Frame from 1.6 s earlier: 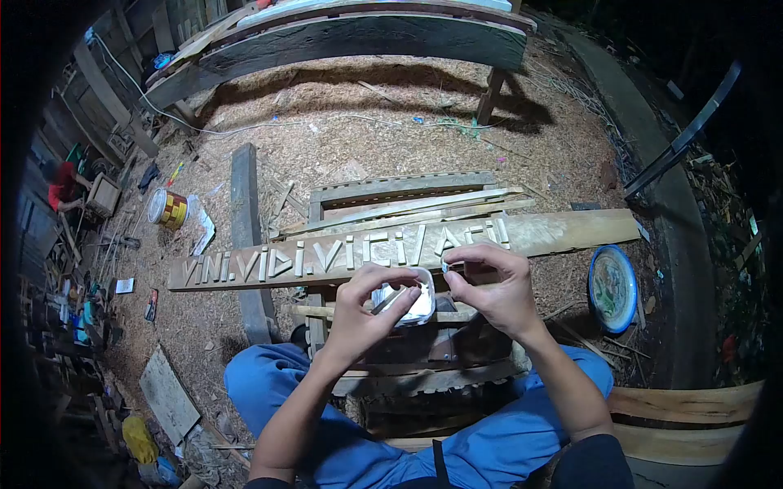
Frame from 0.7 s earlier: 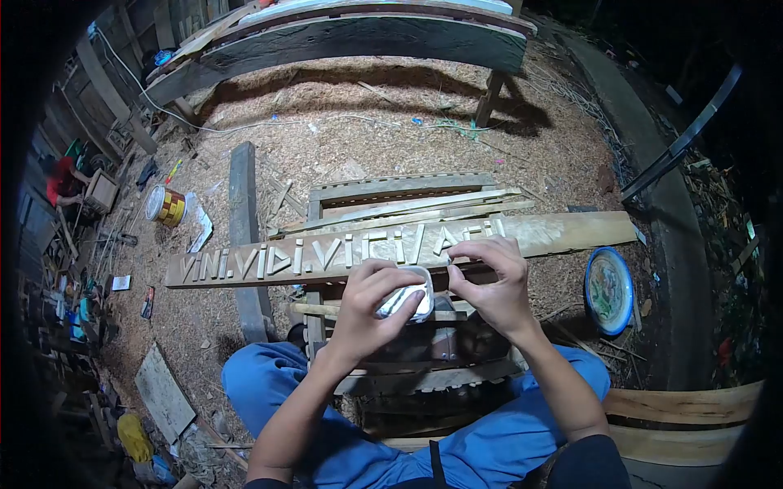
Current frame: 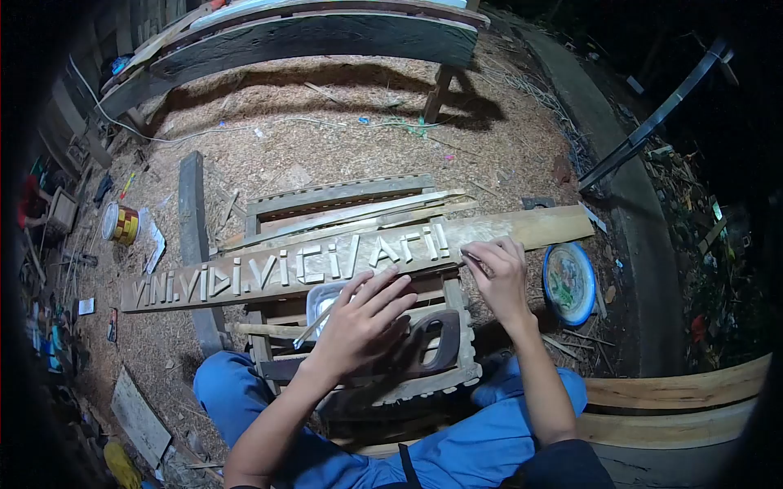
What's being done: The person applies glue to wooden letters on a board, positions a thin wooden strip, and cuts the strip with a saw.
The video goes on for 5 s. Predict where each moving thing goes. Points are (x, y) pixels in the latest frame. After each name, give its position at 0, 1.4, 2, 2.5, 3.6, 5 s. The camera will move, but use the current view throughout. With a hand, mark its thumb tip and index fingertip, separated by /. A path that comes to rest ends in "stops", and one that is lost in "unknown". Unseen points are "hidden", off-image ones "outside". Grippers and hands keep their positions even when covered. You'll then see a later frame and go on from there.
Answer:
left hand: (400, 321)/(413, 294) (396, 302)/(408, 284) (399, 305)/(411, 288) (389, 300)/(409, 288) stops

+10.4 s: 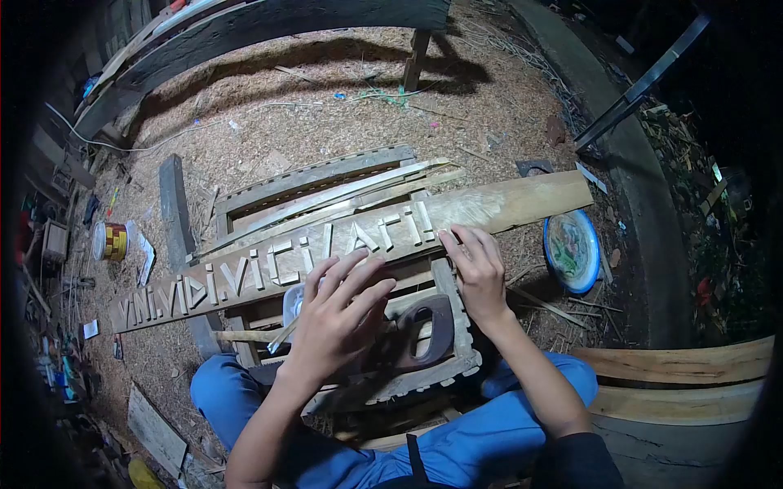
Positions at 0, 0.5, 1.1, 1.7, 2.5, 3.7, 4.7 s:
left hand: (378, 305)/(389, 280) (375, 303)/(387, 276) (375, 301)/(386, 277) (375, 303)/(387, 276) (377, 305)/(389, 277) (378, 303)/(389, 278) (346, 303)/(355, 275)

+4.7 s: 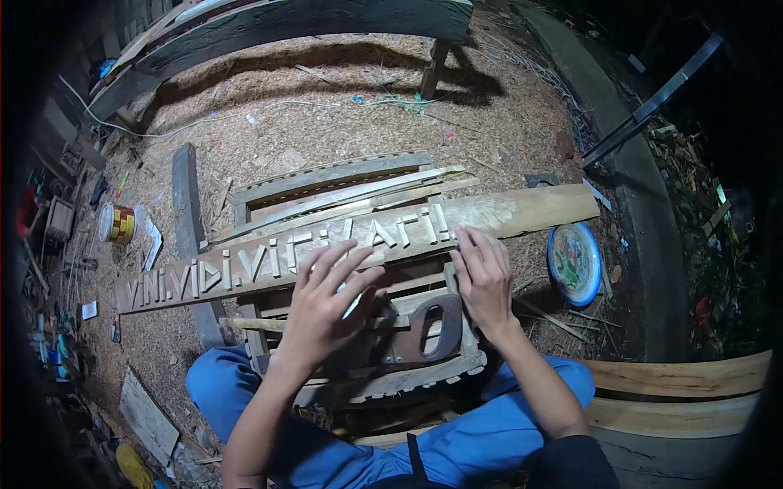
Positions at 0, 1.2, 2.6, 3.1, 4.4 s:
small clear plastic glue tub: (347, 304) (312, 321) (317, 311) (321, 308) (324, 308)
short glue applicator stick: hidden (293, 329) (309, 319) (305, 318) (328, 322)
left hand: (366, 295)/(377, 267) (298, 341)/(293, 296) (307, 342)/(284, 278) (290, 335)/(280, 273) (310, 342)/(292, 276)
right hand: (456, 252)/(460, 229) (318, 330)/(302, 304) (329, 305)/(320, 291) (340, 288)/(344, 252) (351, 296)/(379, 296)

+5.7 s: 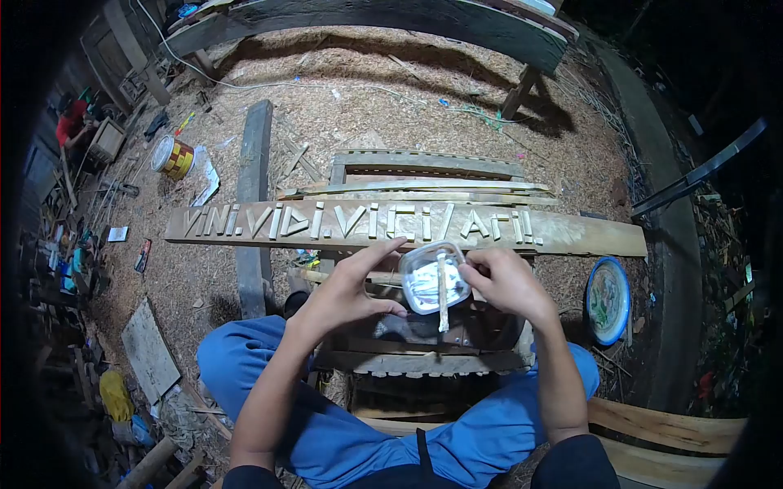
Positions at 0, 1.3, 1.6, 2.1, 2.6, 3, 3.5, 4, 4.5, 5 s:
small clear plastic glue tub: (434, 278) (433, 293) (399, 286) (376, 282) stops
short glue applicator stick: (442, 291) (441, 309) (405, 302) (379, 297) (385, 293) (390, 289) (398, 284) stops
long thin wooden strip: (382, 279) (352, 272) (343, 261) (339, 267) (365, 299) (417, 300) (494, 295) (545, 303) (548, 308) (550, 311)
left hand: (403, 313)/(405, 236) (351, 273)/(355, 258) (343, 261)/(346, 239) (340, 260)/(340, 232) (369, 271)/(372, 239) (420, 280)/(417, 241) (457, 303)/(467, 265) (473, 310)/(502, 289) stops
right hand: (464, 265)/(473, 270) (458, 280)/(467, 287) (426, 278)/(437, 284) (400, 281)/(413, 286) (402, 262)/(399, 256) (428, 242)/(428, 247) (495, 246)/(490, 238) (549, 253)/(548, 228) (538, 257)/(543, 231) (538, 249)/(541, 228)

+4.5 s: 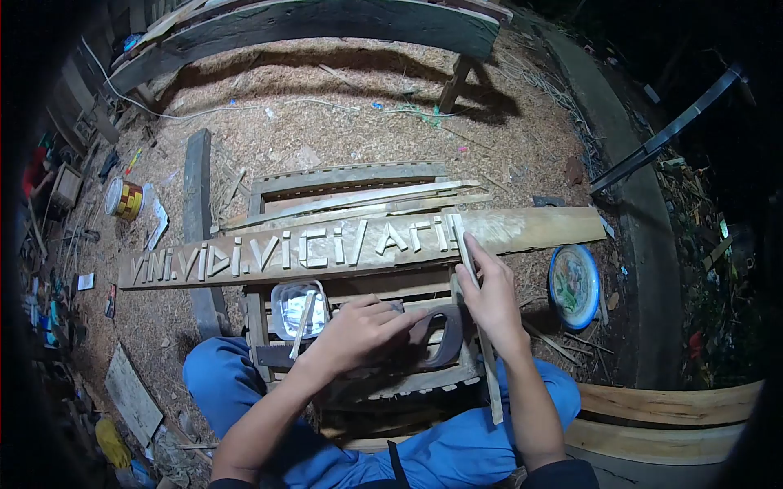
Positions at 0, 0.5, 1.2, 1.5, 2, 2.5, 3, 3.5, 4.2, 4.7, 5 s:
long thin wooden strip: (481, 320) (484, 324) (478, 320) (475, 319) (470, 320) (463, 321) (368, 349) (334, 361) (320, 347) (314, 349) (273, 345)
left hand: (402, 330)/(423, 309) (399, 331)/(419, 307) (389, 330)/(415, 303) (387, 332)/(416, 301) (388, 331)/(415, 302) (388, 312)/(403, 285) (341, 292)/(348, 274) (307, 299)/(323, 292) (318, 289)/(325, 296) (323, 297)/(326, 307) (272, 279)/(276, 287)
right hand: (464, 265)/(468, 235) (463, 256)/(467, 231) (458, 251)/(462, 234) (459, 250)/(462, 234) (458, 249)/(459, 233) (448, 256)/(449, 238) (351, 314)/(345, 279) (331, 321)/(314, 293) (351, 330)/(325, 297) (361, 340)/(335, 314) (364, 324)/(339, 299)

